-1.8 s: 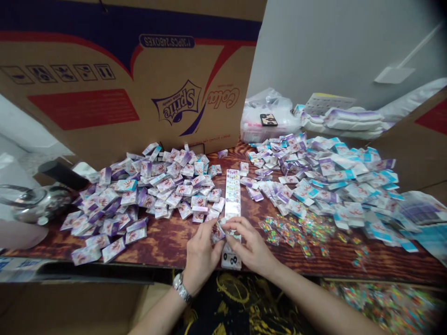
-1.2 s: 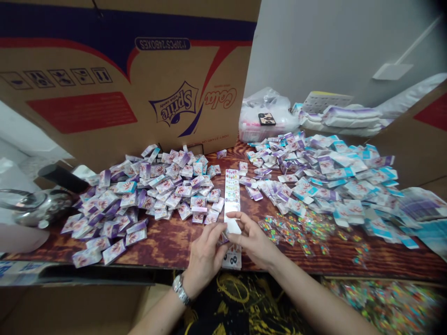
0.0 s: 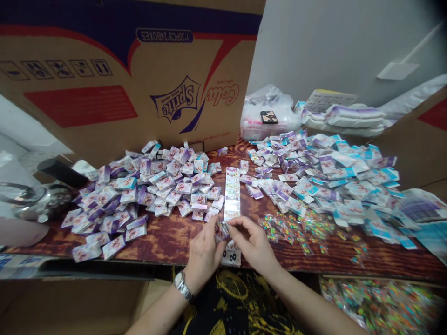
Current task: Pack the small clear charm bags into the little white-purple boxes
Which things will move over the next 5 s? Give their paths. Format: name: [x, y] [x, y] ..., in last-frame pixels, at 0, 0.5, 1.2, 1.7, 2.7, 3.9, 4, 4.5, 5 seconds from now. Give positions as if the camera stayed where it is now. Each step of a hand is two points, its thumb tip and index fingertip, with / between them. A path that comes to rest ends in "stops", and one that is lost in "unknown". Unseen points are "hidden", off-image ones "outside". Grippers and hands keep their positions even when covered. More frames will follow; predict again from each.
colorful sticker strip: [233, 195] [233, 195] [231, 210] [233, 212] [233, 232] [228, 222] [231, 223] [237, 227] [274, 208]
left hand: [219, 239]/[219, 215] [219, 235]/[218, 211] [183, 187]/[176, 167] [235, 248]/[239, 229] [226, 225]/[236, 224] [234, 223]/[234, 221] [235, 225]/[235, 221] [238, 232]/[238, 224] [259, 204]/[265, 198]
right hand: [231, 228]/[227, 226] [231, 232]/[222, 223] [234, 214]/[231, 196] [232, 216]/[229, 198] [244, 221]/[237, 219] [237, 243]/[226, 238] [239, 241]/[228, 237] [241, 227]/[237, 226] [277, 209]/[271, 209]

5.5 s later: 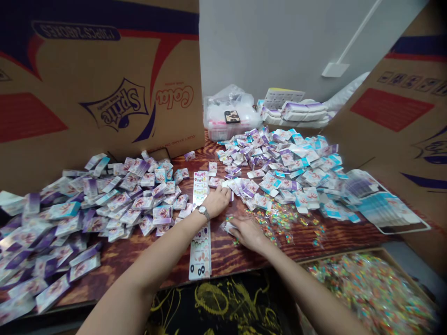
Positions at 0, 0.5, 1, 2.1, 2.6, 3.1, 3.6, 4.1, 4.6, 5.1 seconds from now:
colorful sticker strip: [228, 227] [225, 221] [220, 221] [197, 243] [201, 238] [200, 240] [203, 237] hidden hidden hidden
small white-purple box: [226, 195] [197, 218] [190, 246] [191, 255] [197, 246] stops
small clear charm bag: hidden [234, 231] [222, 229] [200, 246] [203, 240] [202, 244] hidden hidden hidden hidden
left hand: [229, 197]/[234, 193] [195, 211]/[202, 205] [188, 233]/[196, 233] [190, 236]/[196, 243] [196, 249]/[199, 234] [194, 255]/[198, 233] [194, 254]/[204, 234] [194, 257]/[202, 236] [196, 253]/[201, 235] [194, 256]/[200, 242]
right hand: [233, 227]/[232, 225] [229, 219]/[225, 219] [222, 221]/[221, 215] [209, 244]/[198, 242] [205, 239]/[204, 230] [205, 240]/[203, 237] [206, 245]/[200, 236] [205, 241]/[204, 234] [207, 244]/[203, 237] [201, 244]/[202, 225]

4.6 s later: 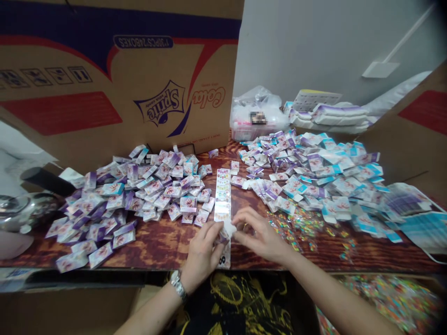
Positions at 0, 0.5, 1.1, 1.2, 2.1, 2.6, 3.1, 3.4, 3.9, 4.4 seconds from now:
colorful sticker strip: hidden hidden [222, 196] [222, 196] [221, 210] [221, 213] [221, 219] [215, 234] [213, 229] [217, 234]
left hand: [221, 242]/[227, 225] [219, 244]/[226, 232] [218, 241]/[219, 218] [218, 239]/[219, 216] [210, 227]/[213, 209] [229, 257]/[234, 241] [216, 230]/[230, 234] [213, 221]/[221, 222] [220, 235]/[224, 232] [217, 230]/[224, 227]
right hand: [233, 234]/[230, 228] [228, 233]/[229, 216] [229, 229]/[225, 227] [229, 231]/[222, 227] [221, 212]/[219, 198] [221, 212]/[218, 196] [229, 220]/[218, 212] [230, 252]/[215, 249] [227, 232]/[215, 224] [225, 236]/[219, 233]

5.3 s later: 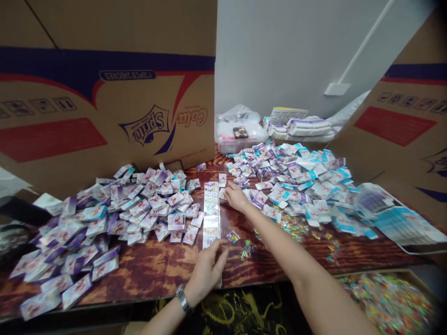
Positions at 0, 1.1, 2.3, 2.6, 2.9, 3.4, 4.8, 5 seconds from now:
colorful sticker strip: hidden [232, 238] [210, 240] [210, 241] [212, 241] hidden hidden hidden
small white-purple box: [224, 194] [221, 208] [202, 247] [204, 248] [206, 248] stops
small clear charm bag: [233, 237] hidden [213, 240] [212, 243] [214, 243] hidden hidden hidden
left hand: [226, 251]/[229, 243] [218, 215]/[220, 202] [206, 253]/[209, 233] [204, 253]/[208, 233] [207, 255]/[210, 234] [206, 254]/[209, 233] [210, 253]/[209, 230] [212, 251]/[208, 229]
right hand: [226, 194]/[225, 196] [234, 236]/[236, 237] [217, 241]/[208, 236] [218, 241]/[207, 235] [218, 241]/[215, 231] [219, 248]/[212, 245] [219, 245]/[210, 237] [220, 250]/[214, 234]

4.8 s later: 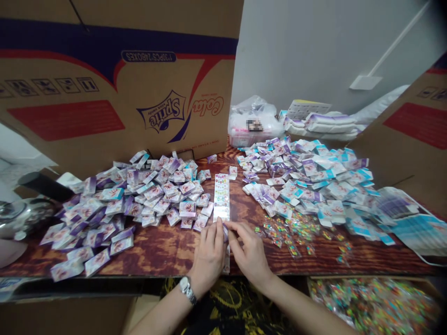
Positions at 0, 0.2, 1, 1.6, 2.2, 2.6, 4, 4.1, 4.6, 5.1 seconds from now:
colorful sticker strip: [221, 198] [221, 198] [221, 216] [220, 218] [224, 239] [218, 237] hidden hidden hidden hidden
bunch of small white-purple boxes: hidden hidden [253, 191] [253, 191] [253, 191] [253, 191] [242, 192] [238, 197] stops
small white-blue box: hidden hidden hidden hidden hidden hidden hidden hidden [256, 230] [232, 221]
left hand: [221, 240]/[222, 219] [224, 239]/[221, 217] [183, 195]/[180, 175] [229, 257]/[231, 242] [218, 233]/[228, 237] [226, 252]/[227, 236] [235, 247]/[237, 241] [233, 247]/[235, 240] [259, 238]/[256, 224] [242, 228]/[231, 210]
right hand: [232, 234]/[223, 225] [233, 238]/[227, 223] [223, 217]/[220, 196] [222, 215]/[217, 209] [235, 229]/[224, 224] [229, 250]/[218, 239] [251, 196]/[250, 197] [249, 197]/[247, 198] [255, 216]/[256, 220] [253, 202]/[250, 203]

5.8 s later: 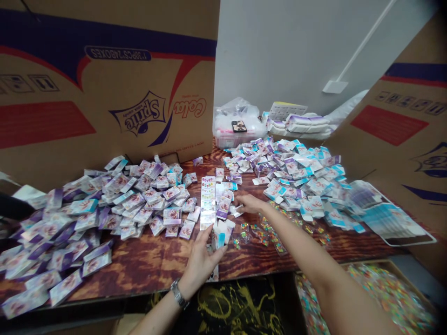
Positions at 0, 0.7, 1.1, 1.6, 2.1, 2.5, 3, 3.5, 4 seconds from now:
small white-blue box: [219, 236] [211, 241] [207, 245] [208, 246] [207, 242] [208, 249] [209, 247] [209, 243] [201, 243]
small clear charm bag: [240, 207] [221, 228] [215, 235] hidden hidden hidden hidden hidden hidden
left hand: [224, 246]/[215, 225] [212, 250]/[210, 229] [206, 255]/[211, 231] [206, 256]/[211, 232] [205, 253]/[208, 228] [207, 257]/[213, 239] [205, 254]/[212, 234] [206, 254]/[206, 230] [200, 253]/[198, 229]
right hand: [239, 211]/[237, 209] [226, 228]/[221, 227] [223, 243]/[213, 243] [219, 243]/[211, 244] [219, 251]/[211, 243] [218, 246]/[212, 241] [216, 245]/[209, 236] [215, 242]/[207, 234] [207, 261]/[197, 242]

